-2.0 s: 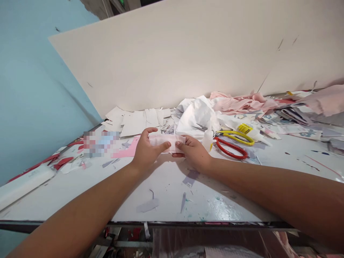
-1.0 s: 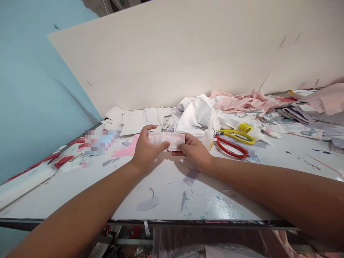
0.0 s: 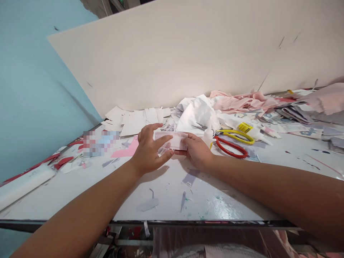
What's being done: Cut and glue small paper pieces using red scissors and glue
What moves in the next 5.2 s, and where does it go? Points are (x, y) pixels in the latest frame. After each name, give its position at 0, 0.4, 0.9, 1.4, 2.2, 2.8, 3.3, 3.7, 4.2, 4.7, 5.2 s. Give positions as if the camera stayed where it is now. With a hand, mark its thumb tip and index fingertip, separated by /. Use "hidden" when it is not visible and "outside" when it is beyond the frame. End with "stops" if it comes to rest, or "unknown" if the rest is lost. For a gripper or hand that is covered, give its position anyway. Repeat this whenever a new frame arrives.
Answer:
left hand: (171, 150)/(171, 139) (172, 152)/(172, 143) (173, 154)/(175, 148) (176, 157)/(179, 148) (174, 152)/(176, 146) (178, 157)/(181, 148) (175, 151)/(176, 147) (176, 152)/(177, 147) (180, 158)/(183, 149) (175, 148)/(176, 142) (176, 151)/(177, 141)

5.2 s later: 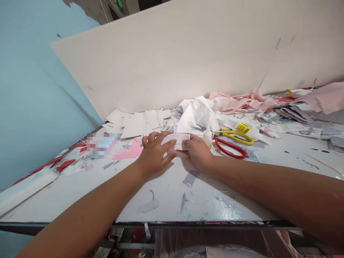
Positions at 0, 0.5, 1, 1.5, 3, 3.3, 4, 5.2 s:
pale pink fabric-covered card: (176, 141) (177, 142) (177, 141) (177, 141) (177, 149) stops
red and yellow scissors: (229, 142) (229, 142) (229, 142) (229, 142) (229, 142) (229, 142) (230, 143) (264, 98)
white flattened cardboard sheet: (141, 123) (141, 123) (141, 123) (141, 123) (141, 123) (146, 123) (146, 115) (143, 116)
left hand: (175, 152)/(176, 143) (176, 154)/(177, 142) (176, 154)/(177, 140) (181, 161)/(184, 147) (148, 140)/(143, 138) (148, 141)/(143, 136) (158, 136)/(140, 128) (127, 130)/(124, 130)
right hand: (183, 146)/(181, 136) (181, 146)/(179, 137) (182, 146)/(180, 136) (183, 145)/(180, 137) (177, 143)/(164, 121) (232, 122)/(231, 124) (228, 144)/(231, 141) (256, 84)/(253, 104)

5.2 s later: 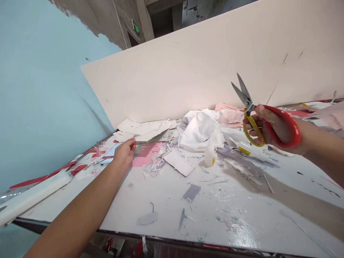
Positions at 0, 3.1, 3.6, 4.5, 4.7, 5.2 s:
red and yellow scissors: (261, 120) (194, 171) (196, 169) (195, 167) (194, 168) (205, 168)
white flattened cardboard sheet: (148, 130) (127, 130) (124, 132) (128, 134) (130, 131) (123, 121)
left hand: (135, 140)/(131, 140) (159, 143)/(158, 143) (159, 143)/(156, 146) (160, 143)/(157, 146) (160, 143)/(158, 145) (147, 136)/(142, 140)
right hand: (254, 105)/(253, 123) (184, 164)/(201, 175) (185, 162)/(197, 174) (185, 159)/(194, 172) (185, 167)/(195, 174) (197, 175)/(214, 181)

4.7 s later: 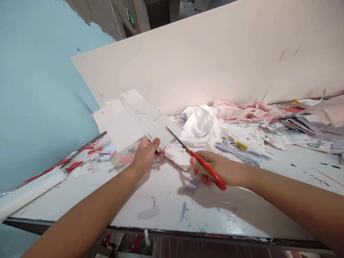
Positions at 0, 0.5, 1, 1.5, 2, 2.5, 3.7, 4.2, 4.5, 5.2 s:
red and yellow scissors: (199, 160) (213, 159) (215, 160) (214, 162) (206, 167) (205, 169) (202, 170) (201, 169) (201, 173) (226, 125)
white flattened cardboard sheet: (134, 120) (127, 111) (144, 110) (151, 112) (169, 117) (166, 117) (166, 114) (163, 113) (165, 107) (145, 117)
left hand: (160, 137)/(158, 140) (147, 131)/(141, 134) (145, 132)/(145, 128) (147, 134)/(147, 129) (152, 137)/(153, 133) (151, 137)/(153, 132) (150, 137)/(152, 130) (150, 137)/(152, 129) (149, 135)/(150, 129) (147, 135)/(149, 134)
right hand: (187, 160)/(196, 168) (201, 167)/(216, 173) (203, 156)/(216, 175) (203, 166)/(217, 176) (195, 169)/(207, 180) (193, 171)/(207, 181) (195, 173)/(206, 182) (195, 171)/(202, 180) (198, 187)/(208, 183) (222, 126)/(233, 130)

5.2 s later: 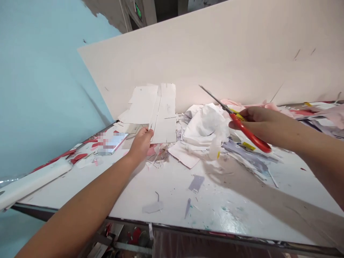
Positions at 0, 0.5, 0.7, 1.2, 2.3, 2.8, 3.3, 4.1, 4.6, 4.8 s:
red and yellow scissors: (239, 123) (243, 142) stops
white flattened cardboard sheet: (152, 112) (157, 114) (161, 109) (164, 120) (166, 112) (168, 114) (165, 112) (142, 106) (156, 127) (158, 130)
small cardboard square: hidden hidden hidden (187, 154) (186, 158) (182, 159) (184, 158) (177, 197) (178, 174) (183, 170)
left hand: (153, 130)/(155, 130) (163, 131)/(161, 131) (166, 131)/(165, 129) (170, 137)/(171, 138) (171, 135)/(169, 136) (171, 136)/(169, 136) (171, 135)/(169, 136) (151, 125)/(148, 126) (152, 139)/(147, 139) (150, 137)/(149, 135)
right hand: (233, 125)/(244, 129) (238, 120)/(241, 119) (208, 141)/(209, 147) (182, 156)/(185, 166) (182, 161)/(184, 175) (188, 174)/(186, 173) (180, 159)/(184, 162) (185, 205)/(184, 210) (190, 180)/(181, 176) (189, 168)/(186, 167)

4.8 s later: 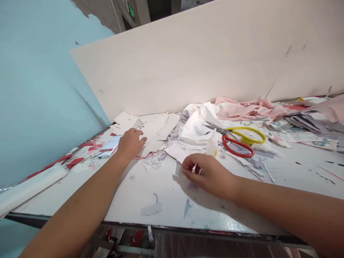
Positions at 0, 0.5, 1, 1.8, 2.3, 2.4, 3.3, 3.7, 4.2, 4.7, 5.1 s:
pale pink fabric-covered card: (179, 151) (183, 152) (185, 152) (186, 159) (180, 161) (178, 162) (176, 170) (176, 173) (175, 177) (173, 177) (172, 176)
small cardboard square: (180, 170) (190, 149) (191, 145) (190, 142) (187, 145) (186, 146) (183, 152) (184, 155) (184, 160) stops
small white glue bottle: (212, 145) (226, 144) (231, 146) stops
left hand: (147, 138)/(145, 136) (177, 153)/(172, 149) (174, 148)/(172, 144) (181, 150)/(178, 139) (177, 154)/(176, 140) (177, 154)/(175, 140) (175, 160)/(179, 145) (175, 162)/(180, 147) (175, 165)/(181, 150) (175, 165)/(182, 150) (171, 165)/(181, 150)
right hand: (185, 168)/(183, 167) (191, 147)/(194, 149) (192, 143)/(196, 146) (191, 139)/(198, 146) (187, 146)/(194, 144) (187, 147)/(192, 146) (190, 155)/(185, 148) (190, 159)/(186, 150) (192, 164)/(185, 155) (191, 167)/(187, 158) (190, 167)/(188, 158)

